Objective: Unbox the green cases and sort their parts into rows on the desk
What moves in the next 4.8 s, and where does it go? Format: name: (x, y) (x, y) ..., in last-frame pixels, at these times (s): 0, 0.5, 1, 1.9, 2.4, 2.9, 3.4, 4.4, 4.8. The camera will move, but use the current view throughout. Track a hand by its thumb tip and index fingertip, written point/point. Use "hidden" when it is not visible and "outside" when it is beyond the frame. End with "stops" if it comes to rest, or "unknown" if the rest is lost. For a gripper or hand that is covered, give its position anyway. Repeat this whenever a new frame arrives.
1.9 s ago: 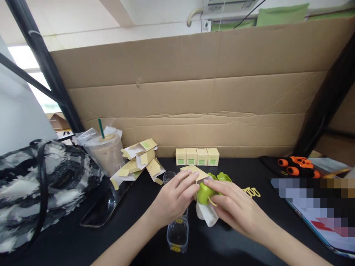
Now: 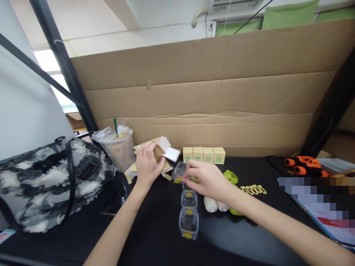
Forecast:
small yellow carton with green label: (160, 149) (155, 148) (165, 149) (205, 178) (202, 177) (208, 191) (144, 196) (152, 178) (148, 183)
green case lid: (223, 182) (219, 180) (215, 179) (230, 194) (241, 204) (246, 202) (260, 208) (247, 197) (225, 188)
clear plastic cup with yellow sticker: (180, 173) (172, 188) (174, 186) stops
small yellow loop: hidden hidden (217, 177) hidden hidden hidden (268, 235) (255, 204) hidden
left hand: (161, 154)/(158, 142) (157, 152)/(150, 141) (170, 154)/(158, 145) (201, 175)/(198, 179) (197, 167)/(200, 174) (207, 180)/(194, 171) (141, 189)/(135, 178) (157, 180)/(146, 161) (223, 176)/(222, 178)
right hand: (185, 179)/(186, 182) (166, 187)/(167, 179) (201, 178)/(199, 181) (232, 200)/(218, 194) (234, 204)/(221, 205) (233, 204)/(222, 207) (246, 203)/(240, 212) (236, 192)/(233, 187) (223, 166)/(220, 178)

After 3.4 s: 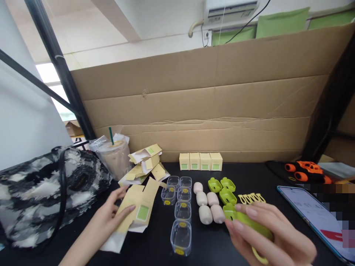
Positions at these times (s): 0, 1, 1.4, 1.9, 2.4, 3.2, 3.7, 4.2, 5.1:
small yellow carton with green label: (136, 208) (145, 188) (140, 194) stops
green case lid: (251, 224) (239, 211) (218, 199) (205, 191) (205, 193) (207, 195) (231, 166) stops
white egg-shaped insert: hidden hidden hidden (197, 193) (199, 200) (201, 200) (200, 177) (205, 181) hidden
small yellow loop: (259, 256) (246, 219) hidden hidden hidden hidden hidden hidden hidden
left hand: (134, 200)/(129, 188) (150, 190)/(140, 171) (214, 187)/(217, 188) (208, 192)/(197, 191) (213, 205)/(199, 193) (213, 206)/(205, 197) (207, 182)/(202, 178) (208, 185)/(210, 183) unknown
right hand: (237, 218)/(229, 228) (228, 205)/(223, 200) (214, 177)/(213, 189) (207, 205)/(207, 188) (215, 205)/(207, 191) (215, 213)/(213, 201) (231, 169)/(227, 156) stops

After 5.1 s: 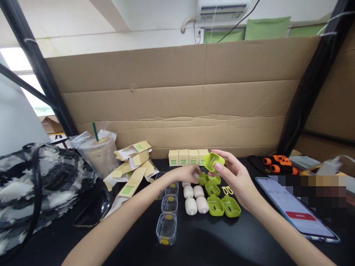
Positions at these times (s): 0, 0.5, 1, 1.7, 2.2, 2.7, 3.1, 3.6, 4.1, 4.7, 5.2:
green case lid: (214, 162) (214, 162) (209, 165) (185, 190) (186, 196) (186, 197) (188, 200) (188, 191) (189, 200) (184, 179) (200, 175)
small yellow loop: hidden hidden hidden (189, 187) (189, 191) (187, 190) (186, 190) (184, 189) (191, 196) (241, 178) (245, 188)
right hand: (216, 163)/(212, 152) (215, 164)/(212, 152) (209, 169)/(208, 156) (194, 192)/(193, 188) (193, 195)/(198, 202) (191, 197)/(190, 207) (191, 209)/(183, 189) (195, 199)/(186, 190) (199, 199)/(194, 199) (240, 173)/(241, 174) (239, 184)/(238, 183)

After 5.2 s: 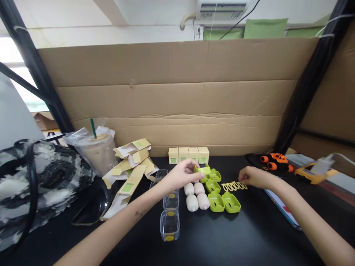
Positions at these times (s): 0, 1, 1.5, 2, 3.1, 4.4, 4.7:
green case lid: (202, 171) (229, 175) (225, 175) stops
small yellow carton with green label: (204, 155) (204, 155) (203, 155) (206, 157) (190, 184) (188, 177) (188, 177)
left hand: (205, 175)/(200, 170) (232, 180)/(230, 175) (185, 163)/(189, 164) (176, 178)/(179, 175) (190, 196)/(195, 179) (182, 188)/(184, 192) (184, 188)/(189, 193)
right hand: (237, 181)/(236, 180) (241, 169)/(237, 168) (205, 156)/(204, 151) (203, 157)/(201, 149) (205, 189)/(197, 178) (204, 191)/(197, 185) (206, 189)/(198, 188)

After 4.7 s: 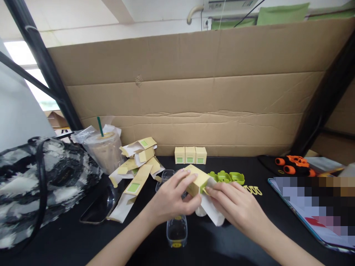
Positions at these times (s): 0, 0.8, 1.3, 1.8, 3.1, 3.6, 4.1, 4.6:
small yellow carton with green label: (197, 181) (193, 175) (184, 169) (183, 165) (196, 183) (198, 187) (188, 153) (133, 140)
green case lid: (204, 188) (203, 194) (222, 181) (213, 226) stops
clear plastic cup with yellow sticker: hidden hidden (210, 179) (211, 238) (214, 241) stops
small yellow loop: hidden (210, 201) (238, 180) (217, 220) hidden (214, 223) stops
left hand: (192, 191)/(198, 197) (188, 187)/(197, 196) (178, 177)/(175, 161) (181, 168)/(183, 165) (194, 177)/(199, 178) (191, 176)/(182, 164) (173, 171)/(183, 163) (130, 146)/(133, 142)
right hand: (218, 195)/(208, 192) (214, 203)/(209, 207) (233, 181)/(237, 185) (218, 224)/(219, 228) (224, 206)/(210, 203) (225, 204)/(211, 198) (218, 186)/(212, 173) (218, 189)/(211, 179)

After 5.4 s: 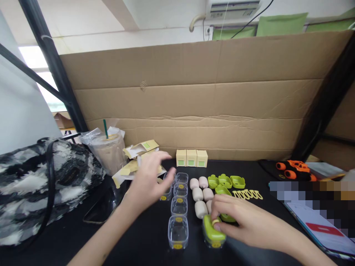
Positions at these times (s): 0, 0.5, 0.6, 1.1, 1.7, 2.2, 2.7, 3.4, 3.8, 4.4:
green case lid: (214, 228) (213, 219) (211, 210) (215, 198) (210, 202) (211, 200) (206, 186) (206, 198) (203, 196) (205, 195)
clear plastic cup with yellow sticker: (214, 242) (208, 230) (201, 214) (164, 200) (162, 206) stops
white egg-shaped insert: hidden hidden hidden (205, 203) (200, 207) (199, 199) (199, 191) (201, 205) (201, 203) (201, 201)
small yellow loop: (216, 222) (216, 209) (217, 203) (224, 192) (218, 196) (218, 194) (215, 184) hidden hidden hidden
left hand: (173, 170)/(172, 159) (222, 245)/(216, 203) (217, 233)/(213, 194) (164, 210)/(171, 189) (161, 213)/(165, 209) (161, 205)/(165, 195) (202, 179)/(210, 188) (214, 211)/(201, 198) (214, 207)/(200, 197) (213, 209)/(200, 194)
right hand: (219, 224)/(216, 226) (218, 210)/(219, 216) (218, 204)/(217, 210) (225, 194)/(223, 197) (219, 197)/(218, 201) (220, 194)/(218, 198) (215, 201)/(212, 184) (218, 212)/(207, 193) (217, 210)/(202, 192) (213, 213)/(200, 188)

